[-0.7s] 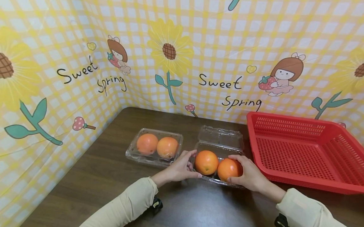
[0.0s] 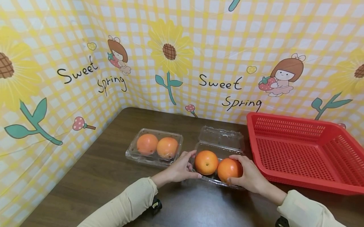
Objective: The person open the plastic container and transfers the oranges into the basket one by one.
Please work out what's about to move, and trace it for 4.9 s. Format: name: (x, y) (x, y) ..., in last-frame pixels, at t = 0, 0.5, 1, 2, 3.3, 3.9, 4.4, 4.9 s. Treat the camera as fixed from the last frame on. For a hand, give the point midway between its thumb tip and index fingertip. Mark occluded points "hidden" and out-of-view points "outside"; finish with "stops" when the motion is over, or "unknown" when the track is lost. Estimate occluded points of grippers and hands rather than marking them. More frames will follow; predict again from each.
orange: (229, 170) (229, 169) (227, 165) (242, 139) (275, 118) (281, 120) (276, 123) (270, 129)
right hand: (221, 168) (221, 165) (220, 160) (237, 131) (270, 111) (276, 113) (269, 117) (266, 122)

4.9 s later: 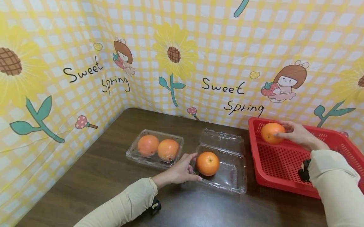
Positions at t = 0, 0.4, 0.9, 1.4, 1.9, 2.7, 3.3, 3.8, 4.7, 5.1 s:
orange: (273, 133) (271, 136) (269, 139) (272, 146) stops

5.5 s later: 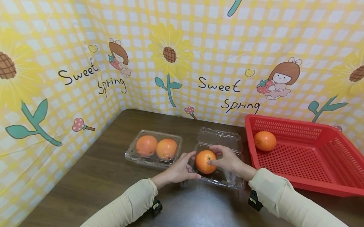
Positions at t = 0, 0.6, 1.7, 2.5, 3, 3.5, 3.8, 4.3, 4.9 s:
orange: (206, 161) (205, 162) (205, 164) (205, 166) (207, 165) (209, 157) (213, 149) (222, 136) (245, 120)
right hand: (202, 155) (201, 157) (200, 159) (200, 163) (202, 161) (205, 154) (209, 147) (218, 133) (241, 118)

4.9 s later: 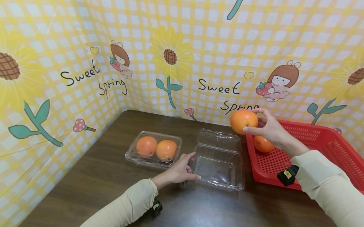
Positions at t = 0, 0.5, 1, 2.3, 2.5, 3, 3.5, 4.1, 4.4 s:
orange: (245, 122) (257, 121) (267, 123) (283, 127) (283, 129) (280, 133) (272, 135) (315, 150) (315, 150)
right hand: (240, 119) (253, 119) (262, 120) (280, 124) (279, 126) (275, 129) (267, 131) (264, 132) (263, 130)

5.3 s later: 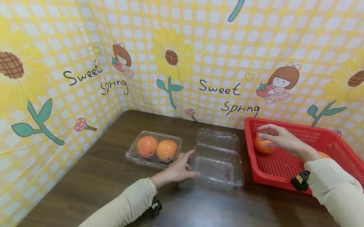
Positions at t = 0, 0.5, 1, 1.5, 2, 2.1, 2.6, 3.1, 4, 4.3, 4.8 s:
clear plastic clamshell container: (218, 157) (218, 146) stops
left hand: (190, 160) (188, 157) (182, 149) (163, 143) (149, 143) (147, 143) (137, 145) (131, 149) (130, 152) stops
right hand: (251, 132) (247, 134) (239, 136) (221, 137) (195, 139) (190, 141) (173, 151) (169, 159) (165, 162) stops

